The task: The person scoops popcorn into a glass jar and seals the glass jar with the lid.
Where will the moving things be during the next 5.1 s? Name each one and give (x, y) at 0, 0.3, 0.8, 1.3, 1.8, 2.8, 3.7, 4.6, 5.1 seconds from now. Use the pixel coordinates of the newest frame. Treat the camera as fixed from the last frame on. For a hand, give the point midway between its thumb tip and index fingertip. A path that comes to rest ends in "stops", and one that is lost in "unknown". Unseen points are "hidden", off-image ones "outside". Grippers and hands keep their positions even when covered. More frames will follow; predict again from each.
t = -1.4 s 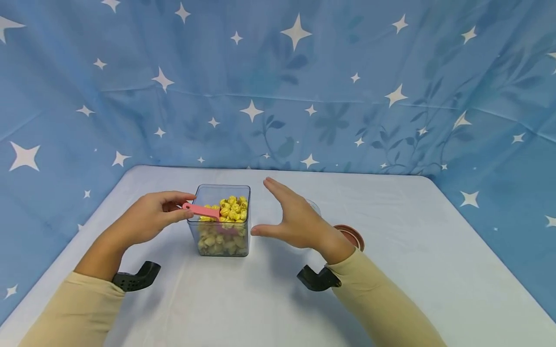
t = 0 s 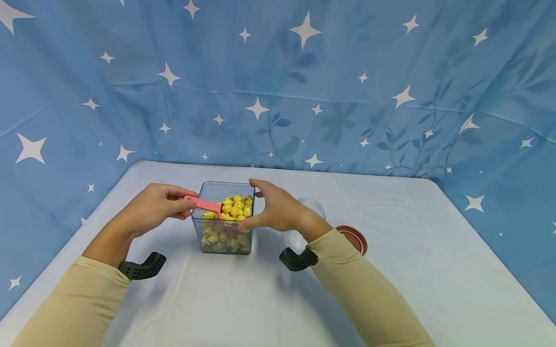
pink plastic scoop: (216, 208) (215, 204) (213, 202) (213, 202) (212, 200) (206, 200) (205, 192) (229, 187) (250, 187)
left hand: (199, 202) (196, 198) (190, 196) (190, 194) (190, 191) (180, 192) (181, 187) (205, 178) (227, 177)

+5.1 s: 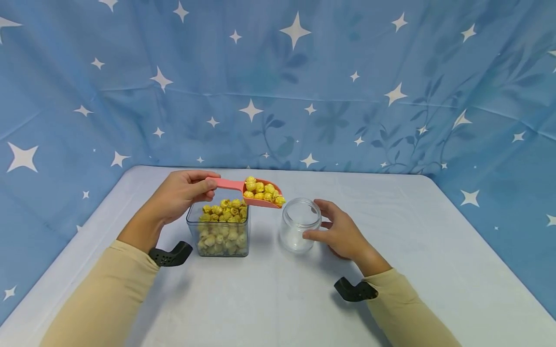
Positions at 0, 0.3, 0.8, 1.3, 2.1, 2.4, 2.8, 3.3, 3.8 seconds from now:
pink plastic scoop: (245, 189) (250, 189) (260, 190) (267, 191) (272, 193) (274, 193) (274, 192) (267, 188) (230, 180)
left hand: (220, 180) (225, 179) (236, 178) (244, 179) (253, 179) (254, 178) (253, 178) (242, 175) (203, 169)

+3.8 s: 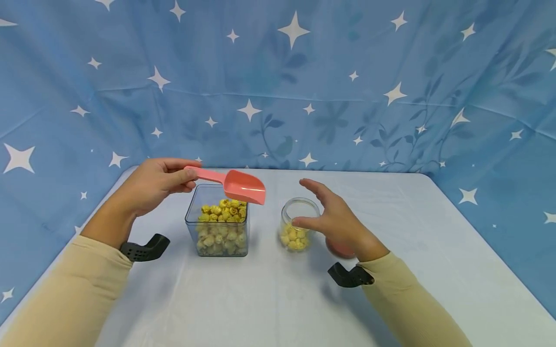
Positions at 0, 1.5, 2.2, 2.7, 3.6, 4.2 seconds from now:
pink plastic scoop: (228, 181) (187, 188) (197, 193) (200, 191) (207, 200) (207, 200)
left hand: (201, 170) (159, 172) (185, 170) (192, 168) (192, 183) (191, 187)
right hand: (300, 200) (240, 202) (242, 206) (241, 204) (239, 199) (239, 199)

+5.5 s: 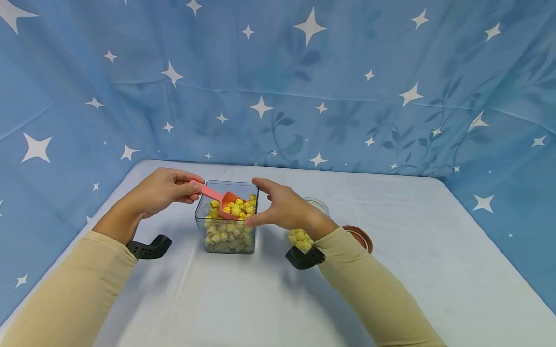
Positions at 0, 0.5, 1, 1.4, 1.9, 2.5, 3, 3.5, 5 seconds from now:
pink plastic scoop: (222, 200) (222, 199) (226, 201) (226, 200) (220, 201) (221, 198) (221, 197) (215, 190) (218, 199)
left hand: (204, 185) (203, 184) (209, 187) (210, 184) (201, 188) (200, 186) (200, 187) (193, 183) (197, 188)

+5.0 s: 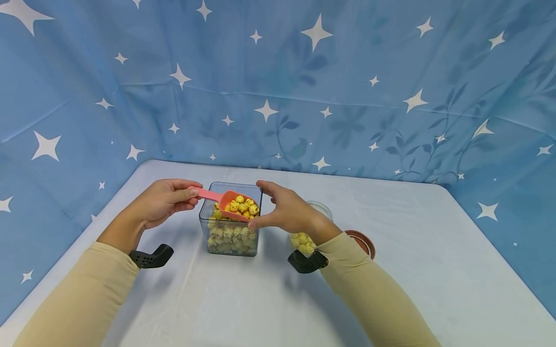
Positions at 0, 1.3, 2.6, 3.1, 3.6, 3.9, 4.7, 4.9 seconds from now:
pink plastic scoop: (222, 200) (219, 196) (213, 184) (231, 182) (255, 182) (269, 184) (286, 194) (286, 193)
left hand: (202, 189) (198, 186) (191, 177) (208, 175) (231, 172) (247, 172) (268, 177) (269, 177)

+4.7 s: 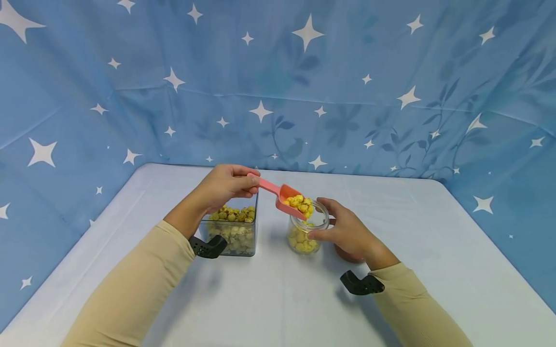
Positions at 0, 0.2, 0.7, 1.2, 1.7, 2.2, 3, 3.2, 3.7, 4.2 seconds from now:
pink plastic scoop: (281, 194) (281, 193) (278, 192) (254, 188) (213, 184) (198, 183) (202, 189) (205, 192) (214, 205) (211, 207)
left hand: (263, 178) (264, 177) (260, 177) (230, 171) (187, 167) (174, 163) (193, 165) (202, 169) (211, 184) (197, 190)
right hand: (316, 215) (317, 216) (317, 217) (315, 209) (276, 200) (253, 200) stops

